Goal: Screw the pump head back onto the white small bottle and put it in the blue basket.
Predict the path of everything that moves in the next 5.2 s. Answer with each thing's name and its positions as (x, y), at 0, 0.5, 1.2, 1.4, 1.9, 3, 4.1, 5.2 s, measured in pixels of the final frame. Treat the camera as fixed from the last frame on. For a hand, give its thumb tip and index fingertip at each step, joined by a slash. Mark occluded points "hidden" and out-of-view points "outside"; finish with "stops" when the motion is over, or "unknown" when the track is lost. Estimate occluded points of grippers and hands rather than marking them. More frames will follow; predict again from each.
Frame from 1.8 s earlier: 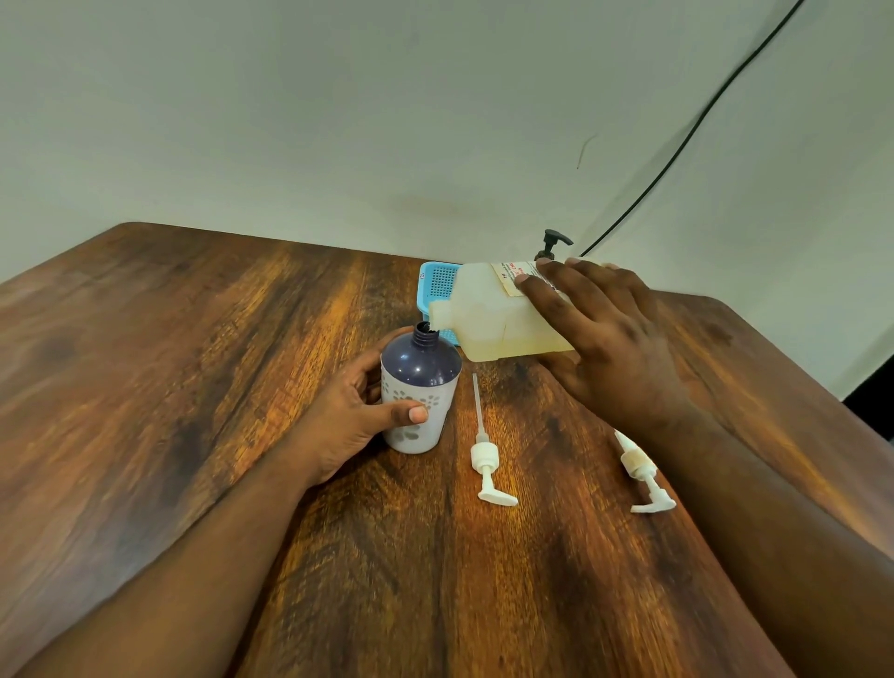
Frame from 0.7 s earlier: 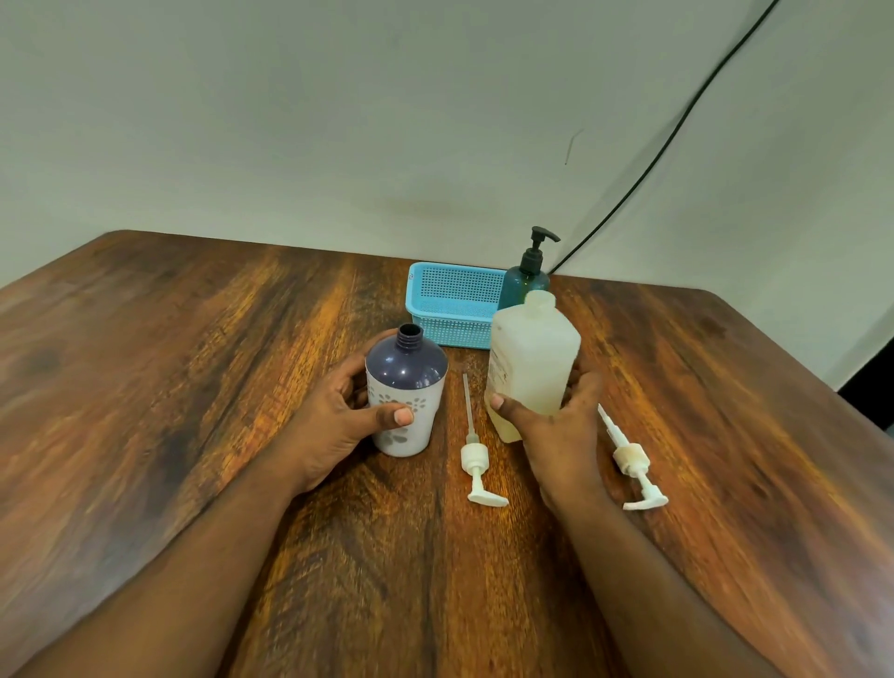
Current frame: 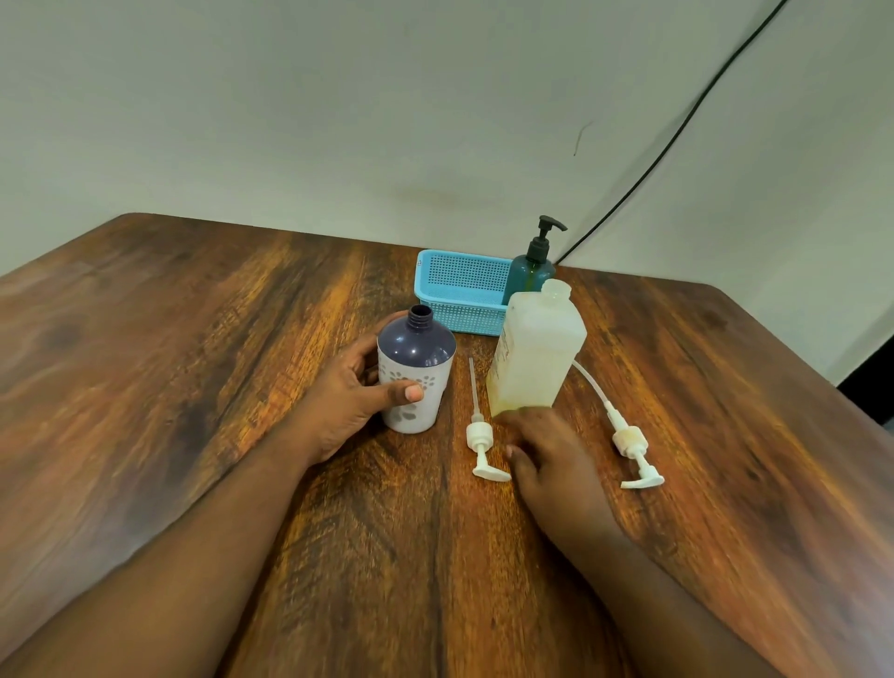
white pump head with short tube: (481, 436) (482, 411) (506, 256) (469, 260) (420, 295) (423, 310) (422, 314) (430, 306)
right hand: (511, 445)/(489, 412) (489, 434)/(461, 404) (516, 257)/(520, 214) (474, 259)/(470, 240) (408, 296)/(417, 316) (400, 331)/(425, 292) (422, 321)/(423, 295) (399, 303)/(408, 297)

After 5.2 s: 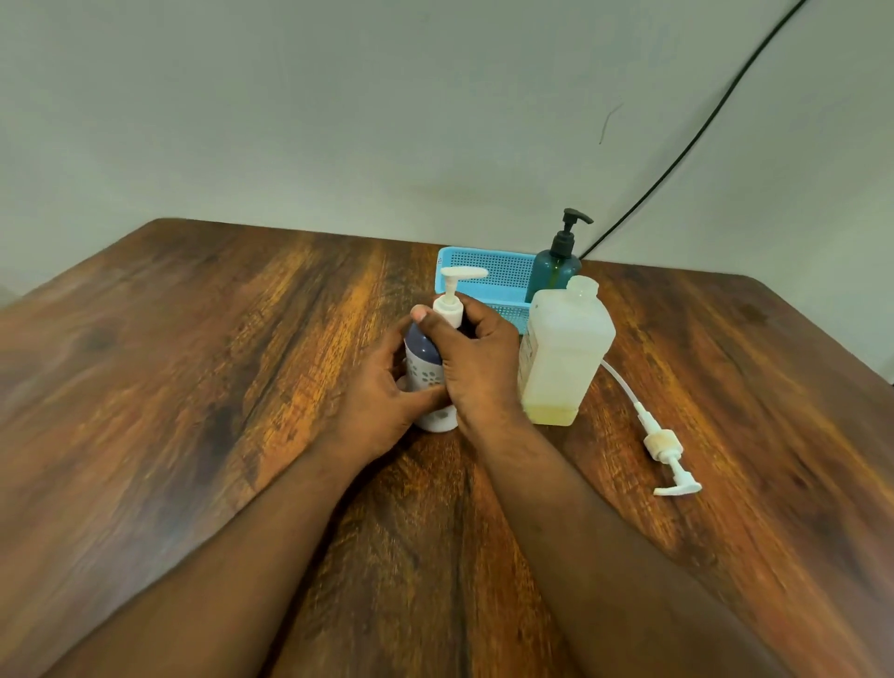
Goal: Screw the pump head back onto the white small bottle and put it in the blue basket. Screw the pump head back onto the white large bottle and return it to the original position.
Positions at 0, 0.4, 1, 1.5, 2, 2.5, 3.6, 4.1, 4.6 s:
small white bottle with purple top: (426, 370) (410, 285) (482, 265) stops
white pump head with short tube: (448, 308) (402, 215) (494, 221) (489, 226) stops
white pump head with cream collar and long tube: (664, 446) (664, 446) (664, 446) (664, 446) (663, 452) (681, 368) (797, 87) (686, 150) (588, 275)
left hand: (454, 392)/(429, 316) (436, 290)/(398, 246) (499, 273)/(469, 237) (454, 258)/(413, 241) (591, 377)/(510, 305) (571, 409)/(543, 333) (570, 408)/(535, 333) (569, 406)/(532, 334) (577, 406)/(536, 334)
right hand: (416, 304)/(426, 298) (459, 353)/(461, 329) (453, 357)/(449, 353) (447, 374)/(452, 394) (679, 466)/(634, 427) (697, 395)/(676, 356) (804, 80)/(786, 68) (683, 149)/(670, 138) (574, 284)/(588, 264)

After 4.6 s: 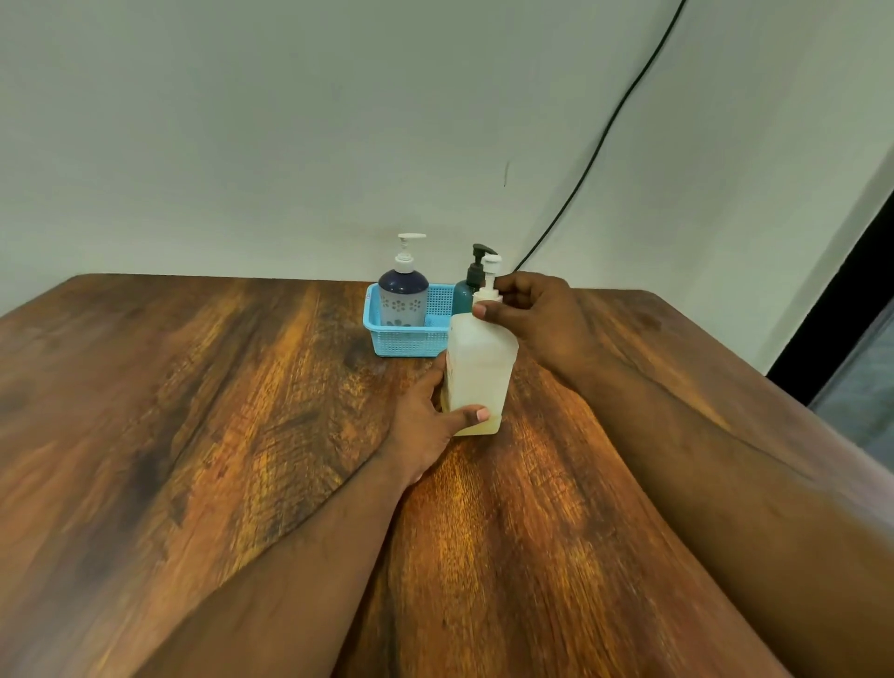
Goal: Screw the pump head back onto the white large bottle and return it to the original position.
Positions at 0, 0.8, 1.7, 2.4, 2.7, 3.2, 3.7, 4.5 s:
right hand: (472, 305)/(486, 287) (460, 313)/(487, 287) (464, 313)/(481, 300) (466, 312)/(489, 277) (479, 318)/(483, 292) (465, 317)/(488, 293) (469, 316)/(479, 297) (467, 300)/(474, 305)

